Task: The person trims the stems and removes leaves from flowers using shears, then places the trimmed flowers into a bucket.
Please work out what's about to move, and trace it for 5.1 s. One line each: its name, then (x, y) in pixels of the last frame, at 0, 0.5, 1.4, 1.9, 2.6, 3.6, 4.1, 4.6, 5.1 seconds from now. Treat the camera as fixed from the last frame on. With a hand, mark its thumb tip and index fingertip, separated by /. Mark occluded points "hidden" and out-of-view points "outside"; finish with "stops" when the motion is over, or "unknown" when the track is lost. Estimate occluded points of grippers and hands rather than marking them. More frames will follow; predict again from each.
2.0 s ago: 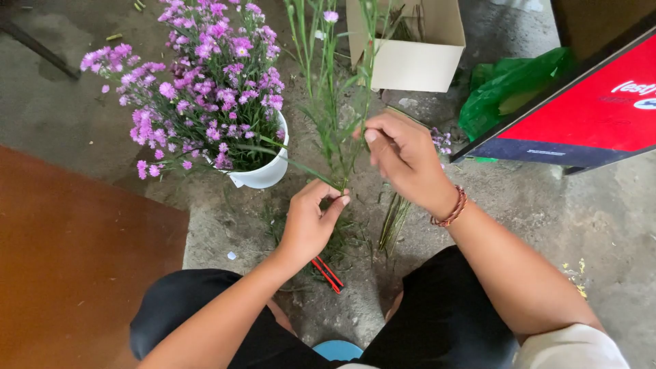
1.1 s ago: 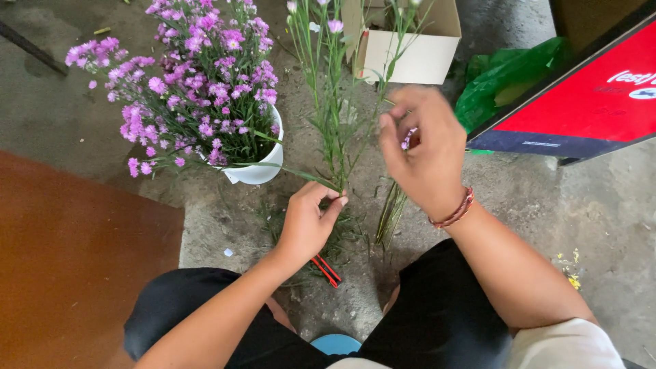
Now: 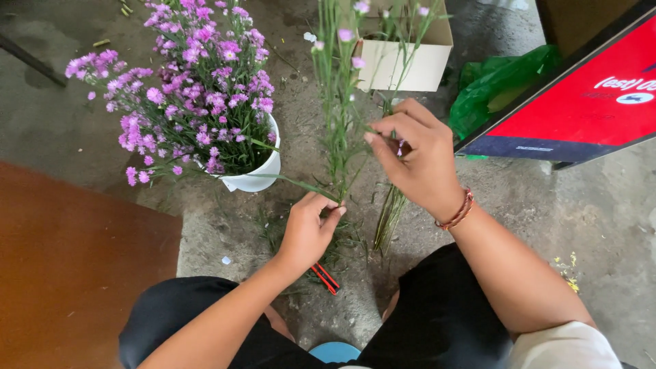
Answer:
branched green stem with purple flowers: (341, 128) (344, 127) (323, 118) (344, 128) (331, 109) (301, 102) (320, 93) (329, 92) (322, 95)
left hand: (338, 211)/(336, 211) (343, 211)/(341, 212) (329, 195)/(327, 199) (339, 205)/(336, 208) (334, 192)/(327, 199) (318, 183)/(312, 190) (323, 188)/(317, 196) stops
right hand: (373, 129)/(373, 131) (395, 119)/(382, 101) (351, 178)/(355, 180) (359, 149)/(355, 147) (337, 167)/(338, 164) (332, 194)/(323, 188) (333, 215)/(328, 201) (324, 192)/(318, 195) (330, 187)/(324, 189)

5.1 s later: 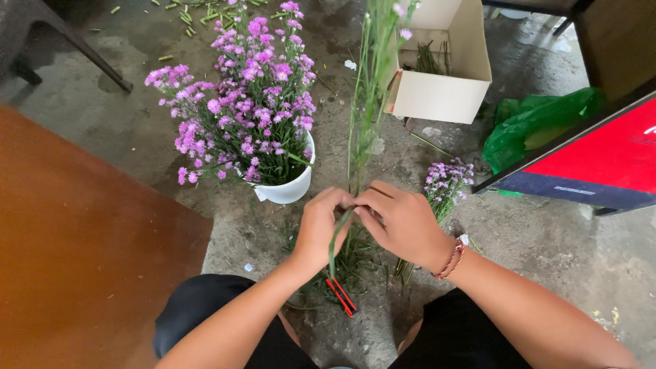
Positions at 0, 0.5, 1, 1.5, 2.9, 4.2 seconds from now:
branched green stem with purple flowers: (364, 118) (326, 110) (374, 129) (365, 128) (371, 139) (375, 140)
left hand: (352, 206)/(347, 214) (337, 183)/(334, 187) (357, 205)/(369, 200) (355, 198)/(369, 194) (369, 215)/(373, 206) (369, 216)/(374, 207)
right hand: (363, 205)/(357, 206) (366, 202)/(362, 206) (402, 147)/(406, 123) (371, 185)/(370, 192) (417, 148)/(413, 131) (412, 155)/(395, 138)

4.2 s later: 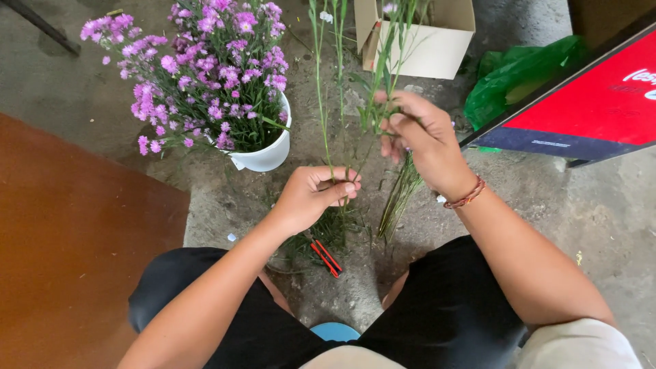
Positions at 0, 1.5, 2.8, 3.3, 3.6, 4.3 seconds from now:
branched green stem with purple flowers: (357, 103) (346, 99) (368, 118) (368, 118) (379, 121) (384, 110)
left hand: (353, 186)/(358, 175) (344, 181)/(350, 172) (359, 201)/(364, 191) (362, 201)/(367, 193) stops
right hand: (397, 117)/(378, 99) (363, 148)/(376, 153) (413, 105)/(397, 86) (416, 109)/(416, 82) (423, 106)/(410, 101) (468, 81)/(447, 67)

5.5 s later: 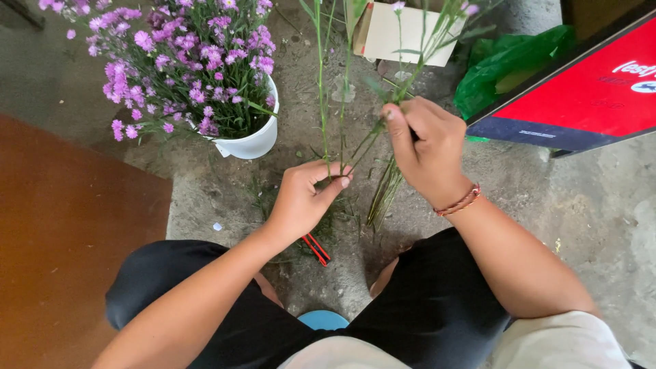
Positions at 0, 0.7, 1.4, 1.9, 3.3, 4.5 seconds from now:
branched green stem with purple flowers: (369, 92) (363, 92) (368, 95) (379, 97) (379, 92) (434, 103)
right hand: (391, 107)/(398, 139) (398, 110)/(383, 120) (377, 132)/(385, 158) (402, 118)/(412, 83) (388, 116)/(378, 112) (451, 113)/(439, 84)

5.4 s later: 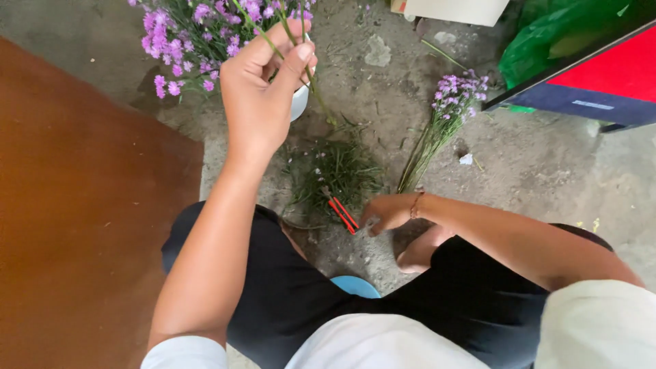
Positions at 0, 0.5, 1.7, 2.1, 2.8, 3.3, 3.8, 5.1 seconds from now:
branched green stem with purple flowers: (279, 26) (281, 30) (302, 29) (294, 32) (283, 58) (267, 21) hidden hidden
red-handled shears: (339, 210) (348, 208) (392, 132) (397, 136) (371, 178) (374, 154) (398, 141) (277, 104)
left hand: (303, 49)/(303, 26) (311, 34)/(318, 35) (346, 60)/(342, 32) (346, 63)/(349, 49) (327, 50)/(350, 71) (323, 52)/(326, 31) (376, 94)/(343, 40) (129, 185)/(149, 158)
right hand: (369, 235)/(358, 226) (346, 223)/(356, 213) (370, 130)/(381, 94) (376, 129)/(378, 109) (364, 132)/(362, 129) (358, 128)/(350, 130) (381, 128)/(379, 126) (261, 104)/(264, 96)

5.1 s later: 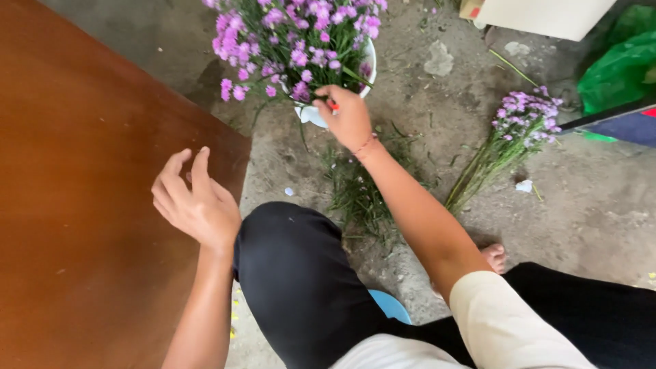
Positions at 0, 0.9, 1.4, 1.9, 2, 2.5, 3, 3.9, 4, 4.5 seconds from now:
red-handled shears: (334, 107) (436, 29) (494, 128) (492, 145) (491, 141) (471, 135) (418, 144) stops
leafy green stem with purple flowers: hidden outside (459, 89) (462, 142) (463, 149) (438, 94) (388, 72) (386, 66) (385, 65) (390, 67)
left hand: (186, 176)/(207, 151) (205, 189)/(221, 182) (448, 124)/(445, 110) (462, 133)/(460, 98) (460, 132)/(457, 97) (427, 104)/(426, 96) (390, 61)/(385, 67) (351, 36)/(358, 23) (346, 42)/(342, 1) (362, 47)/(372, 65)
right hand: (314, 102)/(318, 95) outside (467, 92)/(477, 99) (473, 107)/(477, 103) (468, 107)/(469, 104) (432, 120)/(443, 119) (390, 160)/(399, 152) (391, 133)/(399, 148) stops

